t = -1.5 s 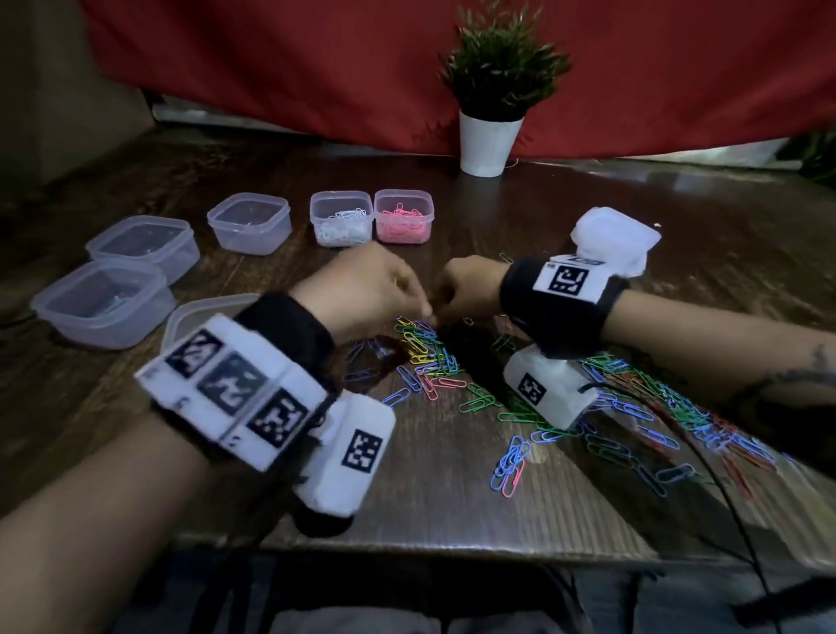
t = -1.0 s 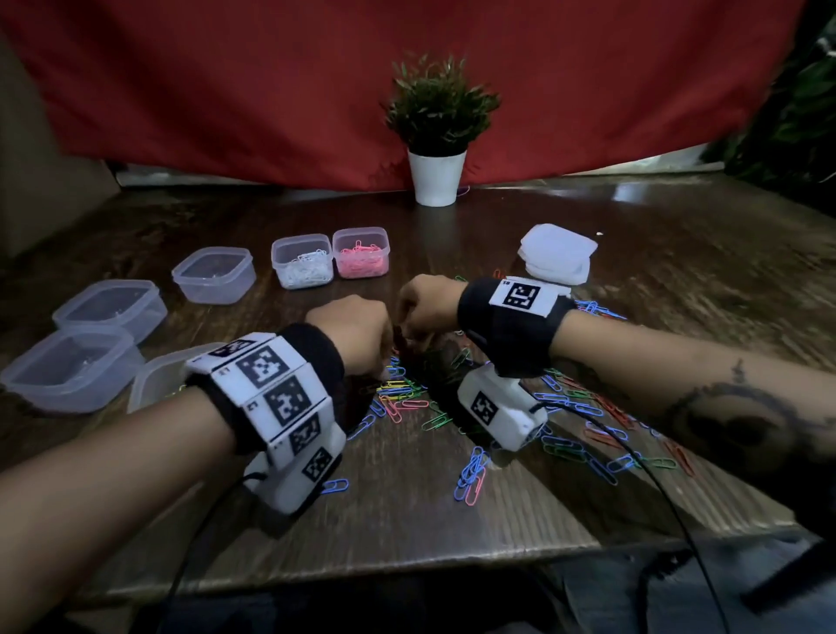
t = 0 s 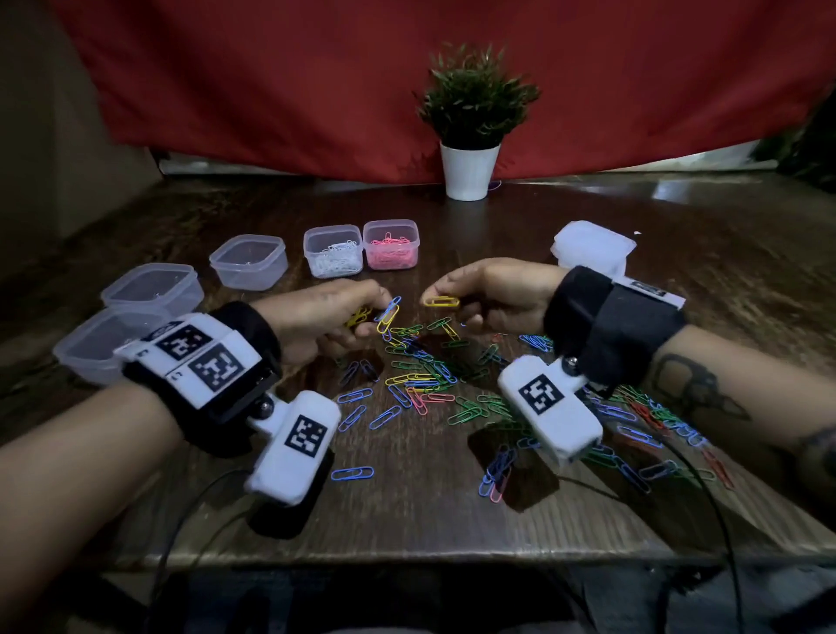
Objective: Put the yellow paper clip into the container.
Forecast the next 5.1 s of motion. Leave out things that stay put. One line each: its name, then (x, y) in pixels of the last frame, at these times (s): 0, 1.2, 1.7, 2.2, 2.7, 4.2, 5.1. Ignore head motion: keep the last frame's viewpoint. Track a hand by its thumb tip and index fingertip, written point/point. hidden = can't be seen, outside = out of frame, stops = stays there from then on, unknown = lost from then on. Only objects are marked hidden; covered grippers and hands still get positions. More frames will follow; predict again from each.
bunch of yellow paper clips: (362, 315) hidden hidden hidden (357, 293) (380, 358) (406, 346)
left hand: (389, 303)/(379, 319) (390, 323)/(391, 318) (371, 333)/(384, 329) (390, 323)/(382, 320) (385, 276)/(388, 281) (373, 366)/(354, 375) (407, 342)/(386, 359)
right hand: (441, 290)/(427, 303) (464, 296)/(449, 310) (428, 321)/(430, 309) (408, 321)/(412, 318) (394, 315)/(400, 316) (432, 365)/(433, 362) (428, 333)/(458, 335)

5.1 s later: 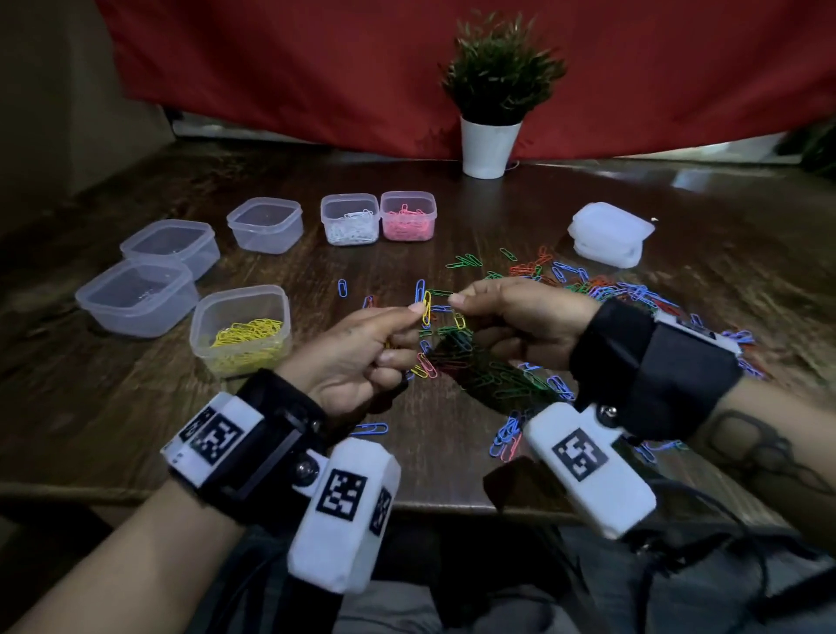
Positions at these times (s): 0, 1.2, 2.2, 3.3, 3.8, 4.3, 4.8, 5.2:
bunch of yellow paper clips: (426, 309) (286, 336) (247, 332) hidden hidden hidden hidden hidden
yellow paper clip: hidden hidden hidden (414, 351) (224, 305) hidden hidden hidden
yellow paper clip: hidden hidden hidden (468, 291) (255, 268) hidden hidden hidden
pink paper clip: hidden hidden hidden (427, 367) (428, 365) (428, 364) (450, 387) (450, 387)
left hand: (425, 306)/(406, 319) (303, 290)/(329, 282) (263, 279)/(266, 302) (405, 359)/(400, 347) (213, 313)/(219, 307) (386, 344)/(392, 334) (448, 358)/(453, 348) (443, 359)/(447, 343)
right hand: (446, 299)/(477, 301) (279, 284)/(288, 290) (410, 213)/(401, 210) (481, 295)/(492, 294) (263, 286)/(265, 281) (459, 373)/(425, 371) (504, 407)/(447, 378) (523, 366)/(502, 347)

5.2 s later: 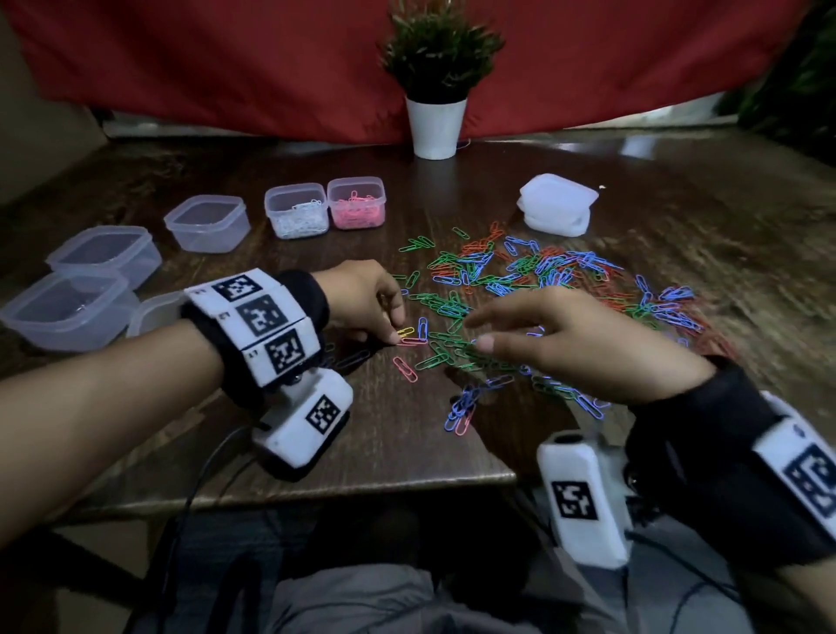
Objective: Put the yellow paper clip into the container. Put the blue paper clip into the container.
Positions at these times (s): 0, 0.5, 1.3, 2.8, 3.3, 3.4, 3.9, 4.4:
clear container of pink paper clips: (357, 203) (357, 203) (357, 203) (357, 203) (371, 219) (377, 227) (389, 240) (373, 217)
yellow paper clip: (404, 333) (287, 266) hidden hidden hidden hidden hidden hidden
pink paper clip: (465, 421) (465, 421) (465, 421) (465, 421) (465, 421) (465, 421) (465, 421) (468, 401)
bunch of blue paper clips: (460, 408) (460, 408) (460, 408) hidden (476, 323) (477, 318) (509, 331) hidden
left hand: (399, 342)/(400, 325) (279, 278)/(281, 271) (410, 367)/(413, 330) (347, 185)/(350, 185) (350, 220)/(364, 218) (354, 229)/(366, 225) (380, 264)/(379, 238) (466, 397)/(452, 390)
right hand: (466, 339)/(447, 324) (430, 316)/(424, 325) (516, 364)/(511, 365) (446, 497)/(459, 460) (472, 311)/(480, 321) (470, 323)/(472, 316) (505, 335)/(500, 333) (489, 309)/(500, 312)

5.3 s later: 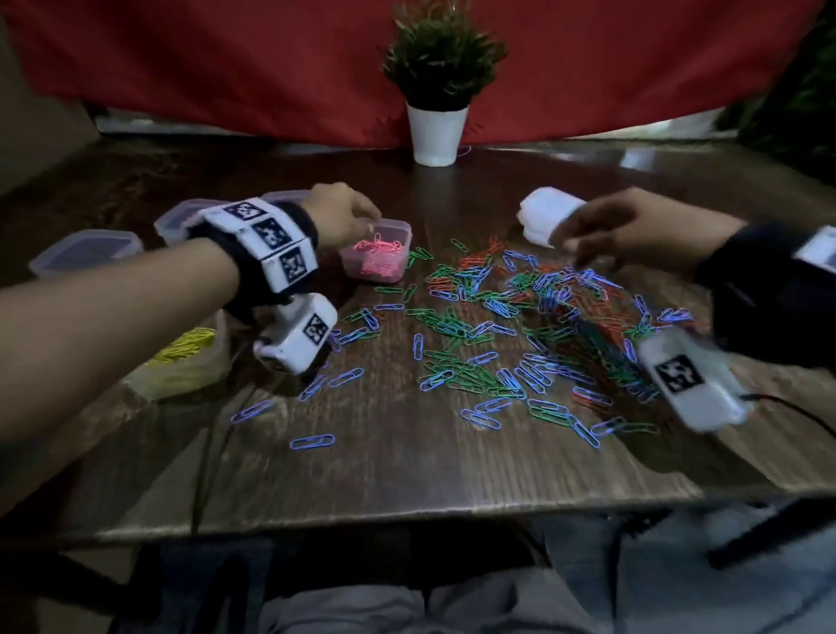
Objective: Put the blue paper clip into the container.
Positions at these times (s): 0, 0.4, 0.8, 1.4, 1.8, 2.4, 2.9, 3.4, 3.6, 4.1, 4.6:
clear container of yellow paper clips: (182, 357) (182, 357) (182, 357) (182, 357) (182, 357) (182, 357) (173, 344) (261, 270) (293, 256) stops
clear square plastic container: (187, 220) (187, 220) (187, 220) (187, 220) (187, 220) (187, 220) (187, 220) (187, 220) (187, 220) (212, 252) (216, 318)
bunch of blue paper clips: hidden hidden hidden (327, 384) (344, 383) (344, 383) (340, 384) (345, 384) (345, 384) (345, 384) (327, 400)
left hand: (372, 224)/(379, 217) (384, 297)/(390, 259) (341, 285)/(330, 269) (350, 428)/(336, 362) (358, 409)/(340, 358) (265, 354)/(273, 345) (188, 375)/(184, 334) (237, 279)/(247, 276) (253, 248)/(262, 227) (195, 237)/(200, 233) (223, 323)/(227, 290)
right hand: (567, 249)/(554, 248) (520, 298)/(488, 288) (489, 317)/(461, 305) (357, 352)/(351, 349) (339, 300)/(339, 291) (316, 300)/(284, 300) (335, 351)/(305, 353) (343, 236)/(328, 238) (353, 234)/(338, 233) (325, 277)/(308, 285) (361, 414)/(329, 370)

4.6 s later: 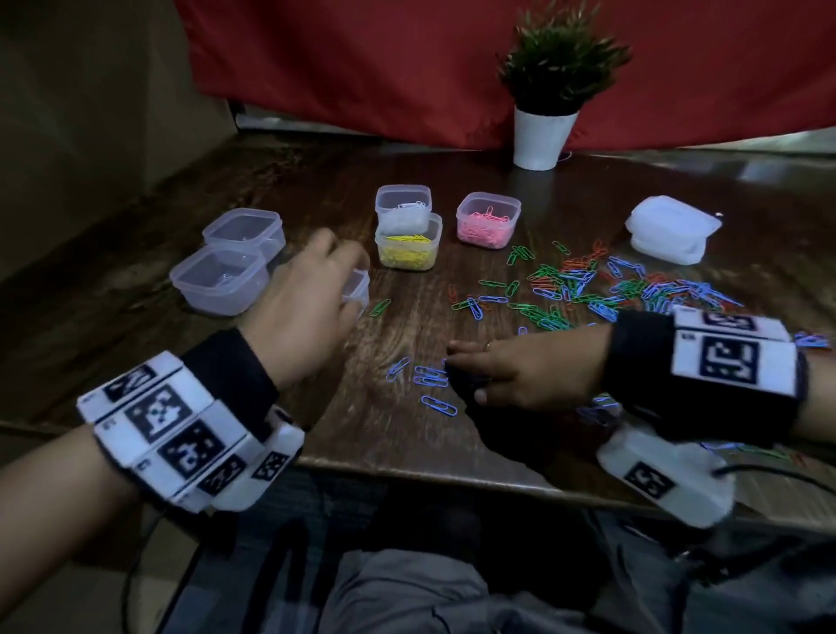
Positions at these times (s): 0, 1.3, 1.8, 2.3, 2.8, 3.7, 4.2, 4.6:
clear square plastic container: (350, 290) (324, 296) stops
bunch of blue paper clips: (435, 376) (435, 377) (480, 377) (486, 384) (483, 374) (331, 236) (331, 277) (331, 305)
blue paper clip: hidden hidden hidden hidden (473, 443) (459, 428) (379, 272) hidden
left hand: (361, 295)/(365, 266) (498, 420)/(394, 327) (508, 382)/(477, 335) (476, 390)/(487, 371) (479, 363)/(468, 362) (322, 242)/(326, 241) (327, 294)/(322, 279) (373, 397)/(366, 369)
right hand: (470, 392)/(438, 349) (474, 392)/(456, 359) (521, 339)/(497, 311) (505, 345)/(485, 326) (526, 341)/(516, 341) (469, 419)/(460, 418) (392, 274)/(398, 279) (446, 306)/(433, 302)

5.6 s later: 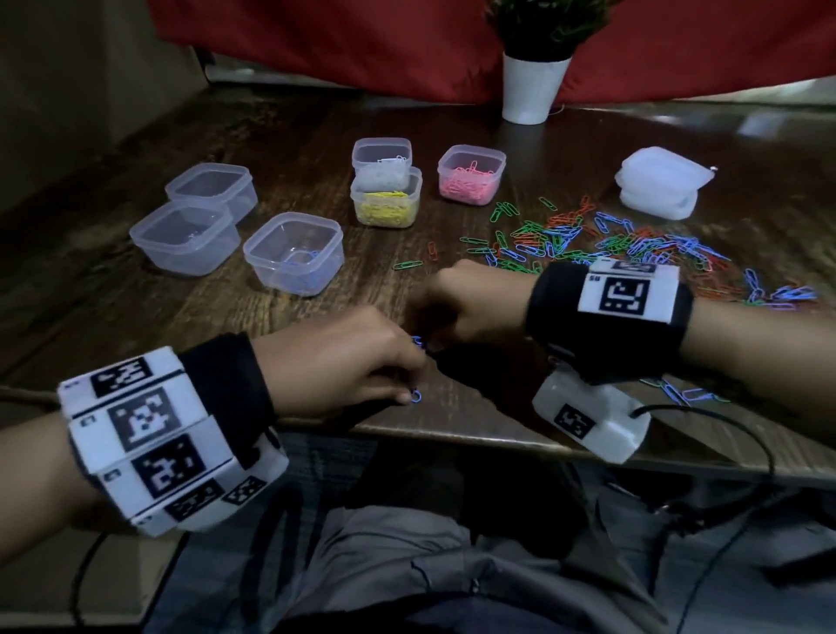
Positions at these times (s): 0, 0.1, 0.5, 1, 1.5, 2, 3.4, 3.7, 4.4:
blue paper clip: (414, 393) (412, 392) (315, 207) hidden hidden hidden hidden hidden hidden
small bunch of blue paper clips: hidden hidden hidden hidden hidden hidden (596, 208) (562, 219) (550, 224)
left hand: (417, 403)/(403, 395) (419, 393)/(397, 390) (316, 209)/(304, 211) (271, 220)/(270, 221) (406, 220)/(395, 204) (589, 255)/(601, 241) (597, 165)/(672, 155) (564, 190)/(583, 187) (542, 196)/(569, 183)
right hand: (422, 340)/(402, 325) (416, 336)/(399, 334) (411, 335)/(407, 322) (311, 229)/(303, 225) (696, 225)/(686, 233) (720, 269)/(711, 243) (615, 204)/(603, 199) (717, 268)/(696, 261) (623, 167)/(611, 159)

